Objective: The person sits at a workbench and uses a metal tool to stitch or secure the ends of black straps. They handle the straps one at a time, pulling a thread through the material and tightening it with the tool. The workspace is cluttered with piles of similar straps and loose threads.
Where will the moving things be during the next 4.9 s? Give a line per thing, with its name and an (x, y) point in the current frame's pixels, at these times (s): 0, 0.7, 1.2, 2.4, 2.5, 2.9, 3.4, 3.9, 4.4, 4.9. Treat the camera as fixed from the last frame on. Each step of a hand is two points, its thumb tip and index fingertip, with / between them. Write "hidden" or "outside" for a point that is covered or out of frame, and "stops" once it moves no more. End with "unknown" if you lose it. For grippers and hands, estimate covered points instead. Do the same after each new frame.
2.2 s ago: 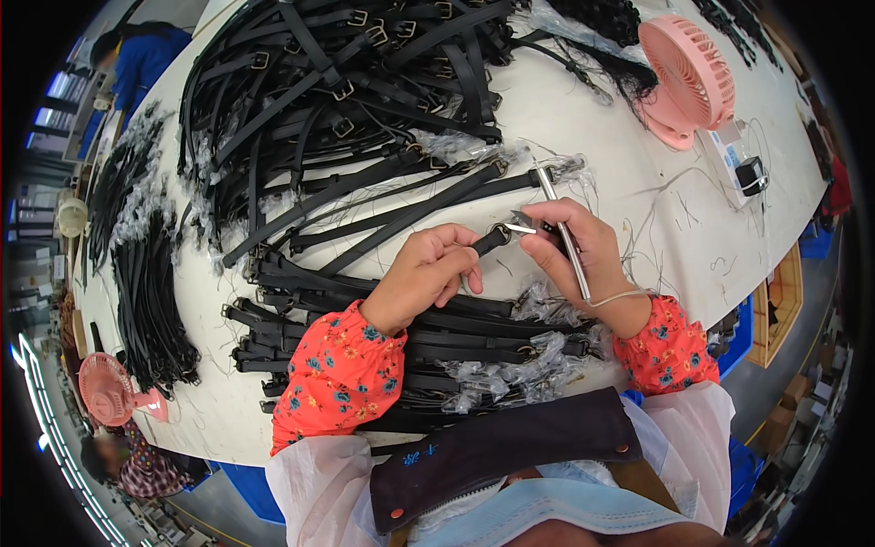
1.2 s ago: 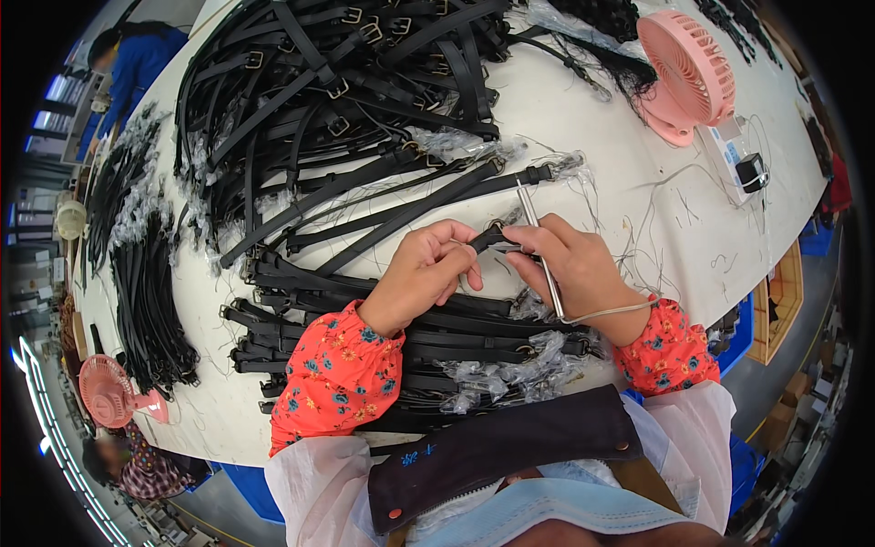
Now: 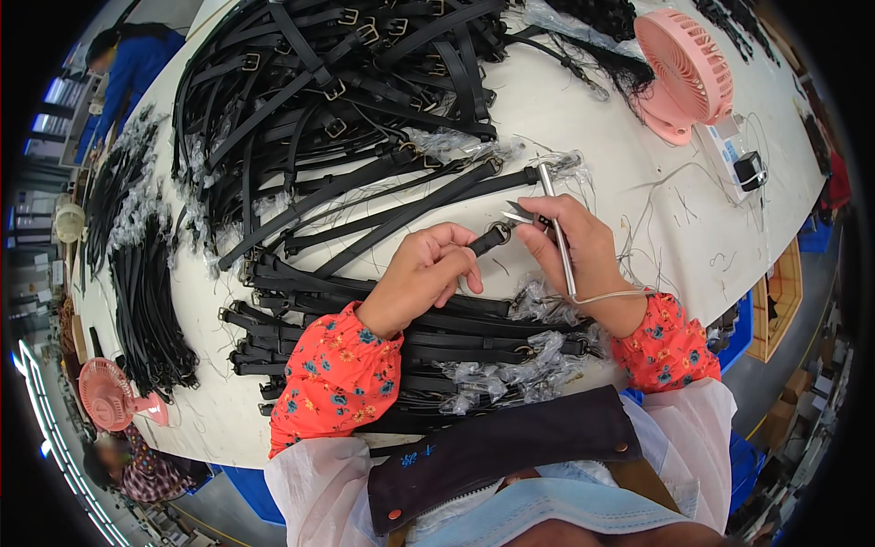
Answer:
silver metal pen-shaped tool with cord: (558, 230) (543, 254) (543, 258) (544, 261) (547, 260) (545, 259) (541, 263) (537, 264) stops
black thread snips: (533, 219) (508, 246) (507, 254) (507, 261) (507, 260) (507, 260) (505, 262) (500, 258) stops
right hand: (520, 236)/(523, 206) (518, 263)/(512, 242) (521, 264)/(515, 248) (525, 272)/(511, 255) (522, 272)/(511, 255) (523, 269)/(515, 253) (521, 272)/(512, 256) (517, 271)/(510, 252) (520, 271)/(510, 250) (517, 268)/(504, 246)

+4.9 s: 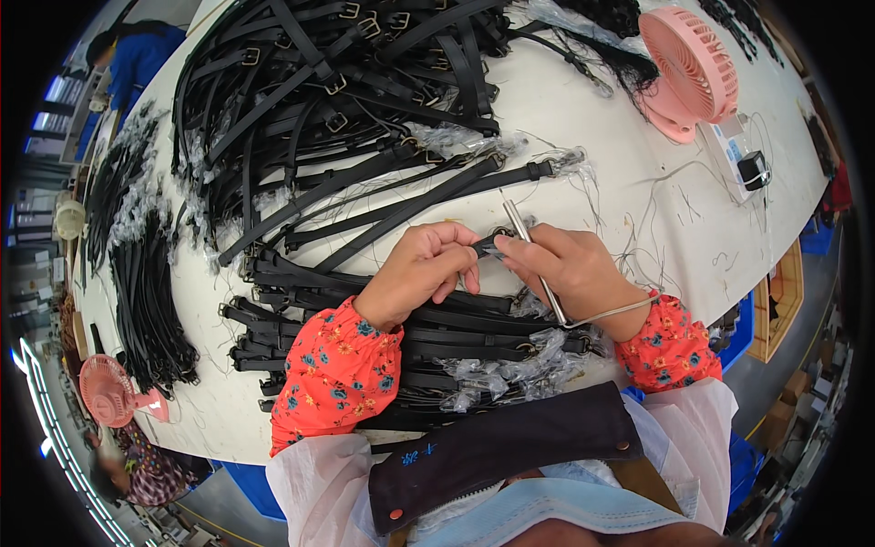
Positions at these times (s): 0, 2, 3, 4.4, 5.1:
silver metal pen-shaped tool with cord: (536, 263) (529, 259) (551, 248) (596, 239) (578, 252)
black thread snips: (500, 254) (597, 237) hidden (541, 216) (538, 213)
right hand: (519, 265)/(507, 243) (505, 260)/(502, 253) (516, 250)/(519, 244) (561, 243)/(540, 234) (533, 259)/(519, 254)

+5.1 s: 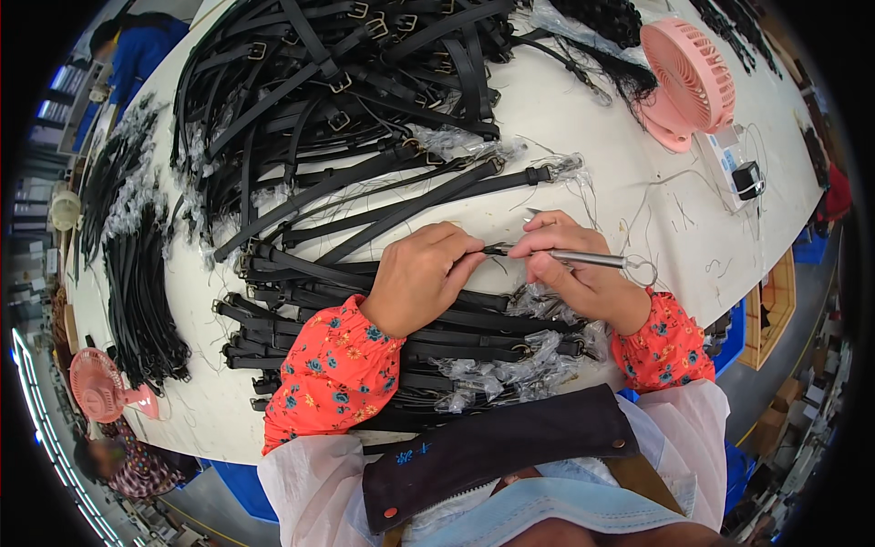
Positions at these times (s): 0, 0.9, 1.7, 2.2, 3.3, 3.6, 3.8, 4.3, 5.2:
silver metal pen-shaped tool with cord: (574, 256) (571, 260) (571, 267) (585, 256) (553, 244) (549, 249) (550, 249) (573, 231) (561, 229)
left hand: (475, 260)/(476, 245) (479, 262)/(479, 246) (477, 264)/(478, 246) (478, 268)/(478, 246) (470, 241)/(475, 224) (481, 264)/(484, 249) (464, 250)/(475, 239) (483, 273)/(490, 259) (480, 249)/(475, 244)
right hand: (529, 261)/(516, 257) (525, 267)/(515, 260) (525, 275)/(518, 262) (538, 257)/(531, 243) (526, 245)/(521, 233) (520, 248)/(517, 238) (526, 247)/(521, 239) (552, 226)/(535, 201) (532, 235)/(516, 254)

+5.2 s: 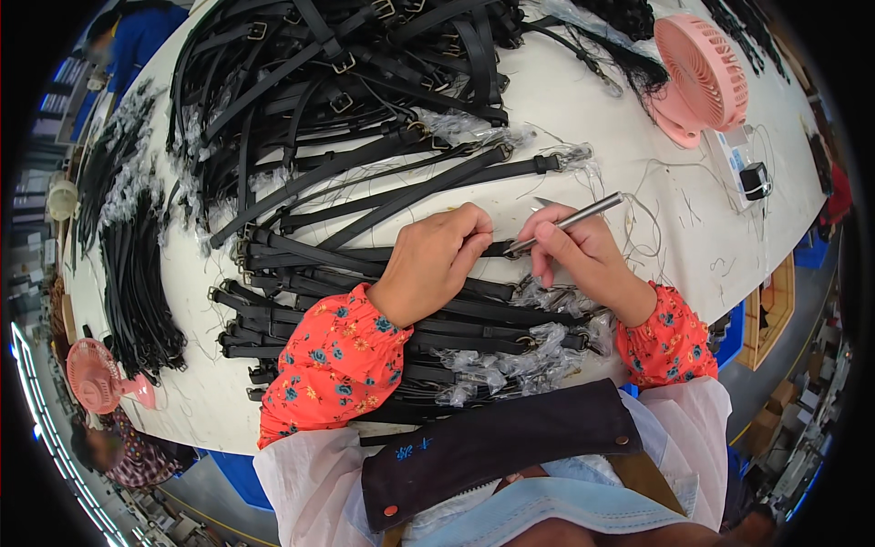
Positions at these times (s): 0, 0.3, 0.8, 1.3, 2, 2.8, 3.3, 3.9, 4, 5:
silver metal pen-shaped tool with cord: (569, 220) (567, 221) (572, 218) (571, 217) (566, 219) (633, 210) (551, 224) (561, 239) (562, 239) (605, 219)
black thread snips: (547, 205) (547, 204) (547, 203) (546, 202) (546, 202) (603, 187) (629, 206) stops
black strap with buckle and clasp: (495, 249) (496, 248) (489, 249) (500, 253) (501, 253) (492, 340) (511, 323) stops
black strap with buckle and clasp: (451, 182) (451, 182) (451, 182) (451, 182) (451, 182) (451, 182) (488, 228) (512, 246) (509, 244) (519, 241)
left hand: (484, 238)/(479, 232) (484, 239)/(482, 232) (478, 233)/(476, 219) (484, 243)/(483, 239) (485, 243)/(484, 239) (475, 333)/(486, 326) (478, 240)/(491, 214) (499, 262)/(506, 235) (494, 260)/(500, 236) (504, 255)/(500, 240)
right hand: (539, 225)/(522, 243) (535, 225)/(519, 248) (543, 219)/(524, 240) (539, 220)/(523, 244) (534, 224)/(518, 244) (627, 214)/(619, 198) (539, 238)/(542, 234) (551, 250)/(553, 248) (552, 249)/(553, 248) (589, 212)/(553, 203)

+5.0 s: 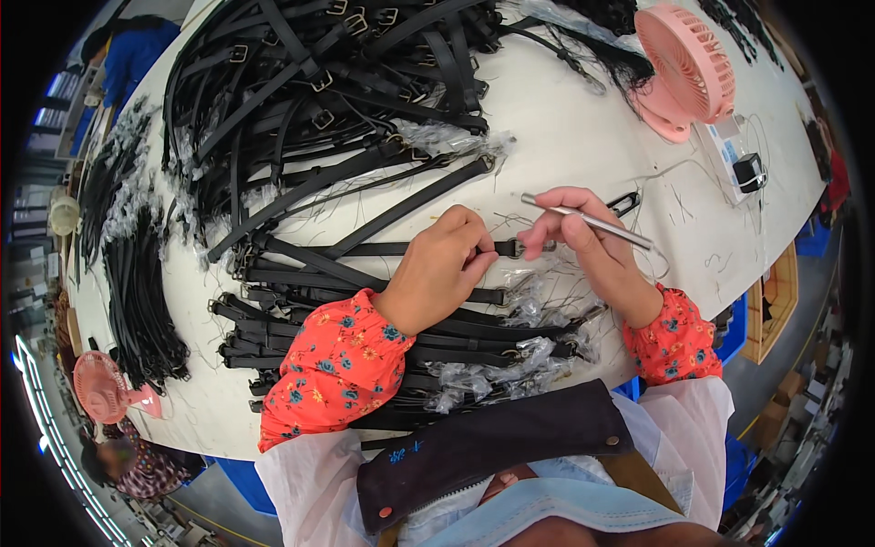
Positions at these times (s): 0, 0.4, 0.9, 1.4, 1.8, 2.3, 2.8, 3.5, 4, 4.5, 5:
silver metal pen-shaped tool with cord: (588, 222) (578, 227) (572, 230) (579, 225) (580, 225) (574, 232) (565, 241) (553, 254) (547, 258) (571, 230) (500, 219)
black strap with buckle and clasp: (500, 248) (499, 248) (499, 248) (498, 249) (504, 249) (502, 248) (502, 249) (462, 250) (419, 235) (433, 236) (416, 237)
left hand: (491, 261)/(486, 246) (486, 262)/(480, 259) (486, 266)/(481, 263) (480, 270)/(485, 253) (476, 267)/(481, 260) (484, 251)/(484, 247) (485, 252)/(483, 246) (431, 188)/(432, 192) (336, 182)/(336, 182) (352, 184)/(356, 183) (373, 196)/(380, 200)
right hand: (570, 216)/(535, 208) (545, 232)/(526, 240) (542, 233)/(523, 240) (550, 225)/(526, 233) (550, 226)/(527, 234) (542, 236)/(522, 248) unknown

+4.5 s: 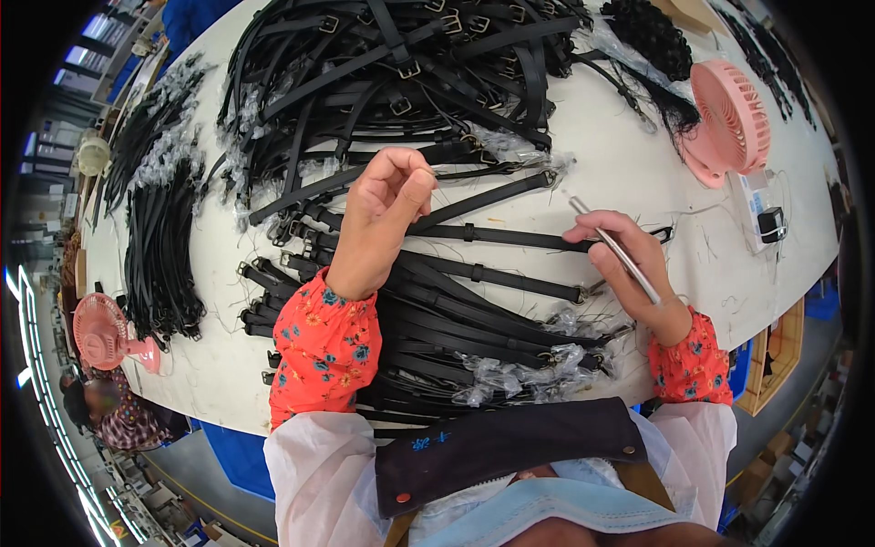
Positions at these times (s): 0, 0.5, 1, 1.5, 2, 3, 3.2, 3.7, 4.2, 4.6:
silver metal pen-shaped tool with cord: (615, 250) (553, 230) (548, 232) (557, 249) (566, 254) (561, 255) (561, 255) (577, 259) (585, 252) (625, 231)
black strap with buckle and clasp: (492, 235) (477, 233) (481, 233) (481, 235) (475, 246) (480, 237) (476, 237) (508, 248) (528, 240) (525, 248)
left hand: (426, 172)/(427, 171) (449, 185)/(451, 191) (451, 190)/(453, 196) (464, 248)/(472, 221) (449, 242)/(457, 225) (460, 217)/(455, 222) (365, 158)/(364, 158) (483, 254)/(495, 244) (506, 256)/(512, 248) (534, 262)/(541, 232)
right hand: (590, 248)/(581, 221) (525, 232)/(503, 235) (521, 233)/(498, 236) (544, 246)/(532, 232) (555, 257)/(549, 245) (549, 255)/(544, 244) (550, 255)/(543, 245) (563, 261)/(554, 246) (571, 254)/(566, 243) (608, 223)/(596, 194)

